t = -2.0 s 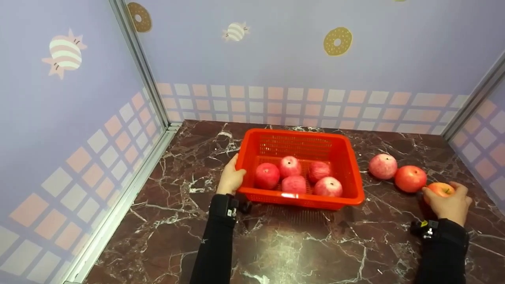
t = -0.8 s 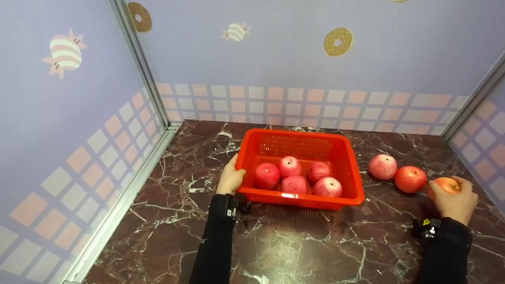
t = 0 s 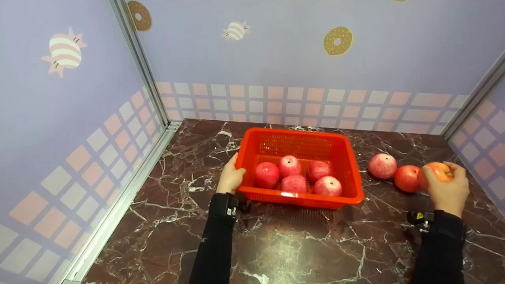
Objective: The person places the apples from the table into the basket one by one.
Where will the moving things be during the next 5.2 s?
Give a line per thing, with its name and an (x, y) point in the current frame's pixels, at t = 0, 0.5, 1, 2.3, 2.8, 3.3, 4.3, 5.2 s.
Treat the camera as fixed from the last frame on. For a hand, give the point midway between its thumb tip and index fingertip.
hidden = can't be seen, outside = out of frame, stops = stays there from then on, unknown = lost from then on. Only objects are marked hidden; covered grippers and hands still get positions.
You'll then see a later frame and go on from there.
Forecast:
yellow-orange apple: (436, 176) (417, 167) (391, 161) (318, 180) (310, 181) (301, 177) stops
right hand: (430, 161) (412, 153) (383, 150) (307, 174) (305, 172) (307, 178) stops

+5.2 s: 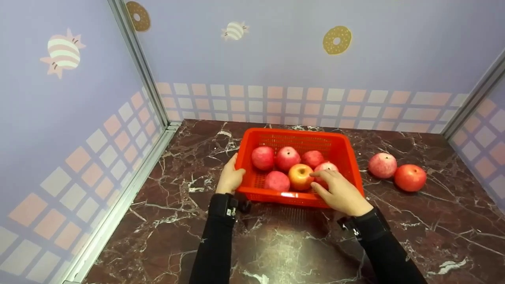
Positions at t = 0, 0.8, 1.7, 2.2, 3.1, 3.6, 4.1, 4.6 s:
right hand: (308, 177) (326, 167) (378, 151) (405, 152) (418, 164) (410, 167) (410, 168) (406, 175)

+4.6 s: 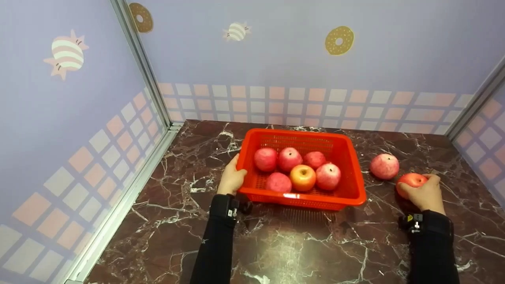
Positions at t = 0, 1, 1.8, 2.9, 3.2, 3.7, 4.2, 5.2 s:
red apple: (412, 186) (422, 180) (420, 168) (380, 165) (368, 167) (349, 172) (334, 178) (326, 185)
right hand: (409, 176) (420, 166) (419, 153) (374, 150) (361, 154) (340, 161) (325, 171) (316, 181)

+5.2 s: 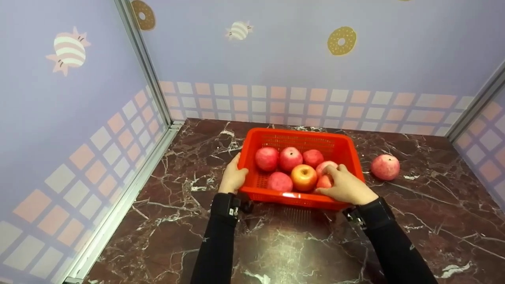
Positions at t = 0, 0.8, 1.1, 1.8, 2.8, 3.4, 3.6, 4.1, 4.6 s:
right hand: (317, 181) (316, 183) (317, 182) (318, 183) (318, 181) (318, 179) (319, 176) (325, 167) (353, 149)

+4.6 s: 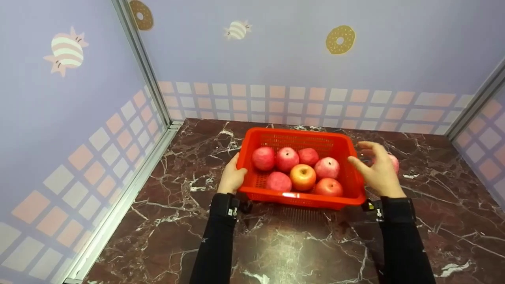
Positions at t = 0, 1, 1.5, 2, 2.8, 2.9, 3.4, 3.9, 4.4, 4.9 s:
pale pink apple: (386, 165) (386, 165) (383, 165) (384, 174) (385, 175) (387, 174) (389, 164) (386, 161) (381, 159) (359, 163)
right hand: (352, 148) (379, 153) (373, 158) (374, 163) (377, 165) (378, 163) (382, 153) (379, 147) (374, 145) (351, 151)

